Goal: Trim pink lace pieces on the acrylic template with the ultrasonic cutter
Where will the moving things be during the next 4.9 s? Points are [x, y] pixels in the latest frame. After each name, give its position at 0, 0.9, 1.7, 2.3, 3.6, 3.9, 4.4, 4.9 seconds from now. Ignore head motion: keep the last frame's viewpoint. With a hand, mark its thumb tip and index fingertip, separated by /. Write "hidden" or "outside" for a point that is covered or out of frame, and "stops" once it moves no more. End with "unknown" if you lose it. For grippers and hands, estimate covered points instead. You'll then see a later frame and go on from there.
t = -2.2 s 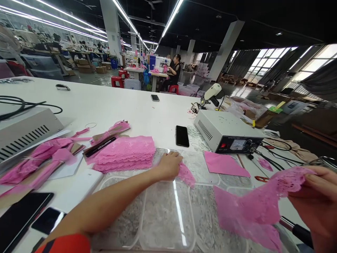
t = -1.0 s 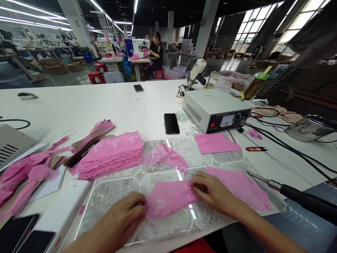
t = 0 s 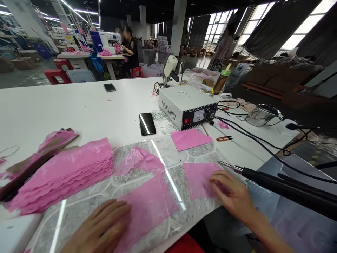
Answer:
pink lace piece: [135, 217] [139, 232] stops
pink lace piece: [201, 180] [199, 180] [193, 201] stops
plain pink fabric panel: hidden hidden [193, 137] [192, 137] [196, 168] [201, 177] [206, 174] [205, 171]
plain pink fabric panel: [190, 139] [190, 139] [192, 137] [191, 137] [194, 167] [199, 175] [203, 172] [190, 178]
right hand: [213, 183]/[208, 183] [226, 179]/[223, 175] [194, 145]/[190, 148] [186, 149]/[180, 151] [215, 170]/[207, 169] [217, 181]/[210, 182] [204, 186]/[199, 182] [202, 165]/[194, 164]

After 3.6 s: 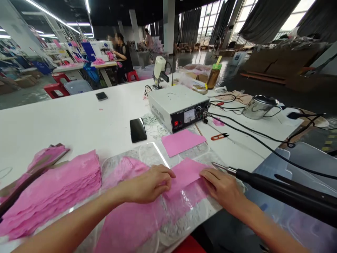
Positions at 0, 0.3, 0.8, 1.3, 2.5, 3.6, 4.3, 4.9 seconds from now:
plain pink fabric panel: [185, 177] [192, 186] [196, 183] [191, 182] [184, 192] stops
plain pink fabric panel: [185, 174] [191, 183] [194, 181] [177, 191] [128, 234] [128, 232] [128, 234] [131, 227]
left hand: [168, 186]/[166, 194] [173, 200]/[172, 210] [174, 197]/[173, 207] [166, 204]/[162, 210] [100, 246]/outside [102, 251]/[105, 241] outside/[105, 242] outside/[118, 244]
right hand: [207, 177]/[199, 177] [209, 190]/[202, 190] [194, 197]/[189, 191] [189, 174]/[180, 174] [162, 197]/[164, 203] [167, 211]/[168, 221] [167, 223]/[170, 234] [169, 223]/[163, 230]

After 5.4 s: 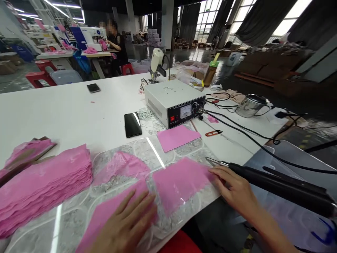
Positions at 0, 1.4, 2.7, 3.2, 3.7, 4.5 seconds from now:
pink lace piece: [184, 204] [188, 196] [186, 199] [189, 198] hidden hidden
plain pink fabric panel: [182, 183] [181, 178] [183, 183] [183, 182] [193, 181] [193, 181]
black ultrasonic cutter handpiece: [276, 186] [276, 186] [276, 186] [276, 186] [276, 186] [290, 174]
left hand: [141, 225]/[158, 209] [163, 214]/[171, 198] [156, 220]/[167, 204] [156, 217]/[168, 203] [177, 198]/[188, 189] [197, 181]/[209, 172]
right hand: [214, 176]/[206, 172] [213, 169]/[215, 175] [214, 175]/[219, 181] [215, 174]/[217, 176] [236, 175]/[233, 175] [270, 162]/[271, 157]

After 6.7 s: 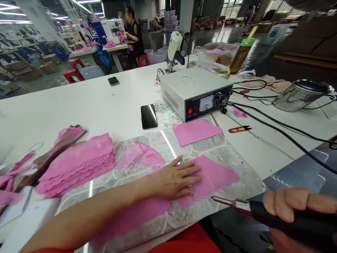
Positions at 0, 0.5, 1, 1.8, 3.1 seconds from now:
black ultrasonic cutter handpiece: hidden hidden [240, 222] hidden [233, 233]
left hand: [196, 194]/[202, 179] [196, 195]/[202, 181] [196, 196]/[203, 181] [196, 197]/[202, 181] [154, 222]/[164, 203]

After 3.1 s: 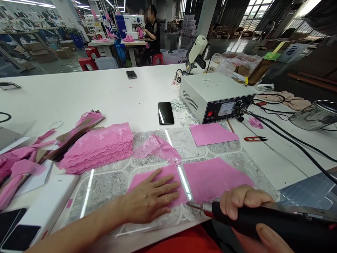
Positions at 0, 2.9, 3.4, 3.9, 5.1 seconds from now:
black ultrasonic cutter handpiece: [271, 223] hidden hidden hidden [236, 163]
left hand: [169, 211]/[179, 195] [120, 212]/[136, 203] [119, 212]/[136, 203] [116, 210]/[134, 199] [160, 208]/[170, 190]

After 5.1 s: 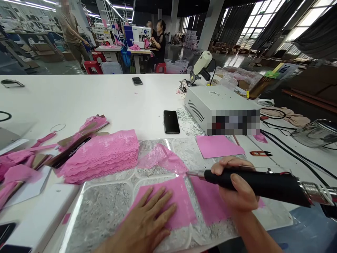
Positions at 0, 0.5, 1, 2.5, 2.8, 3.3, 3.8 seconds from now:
black ultrasonic cutter handpiece: [258, 184] [259, 188] [251, 186] [176, 193] [175, 193] [168, 207] [158, 218]
left hand: [167, 227]/[178, 206] [167, 228]/[178, 207] [168, 228]/[178, 206] outside/[135, 232] outside/[135, 234] outside/[128, 245] outside/[126, 252]
right hand: [232, 173]/[231, 165] [236, 179]/[234, 169] [229, 179]/[226, 170] [161, 186]/[159, 180] [161, 188]/[159, 182] [155, 201]/[154, 192] [149, 212]/[147, 203]

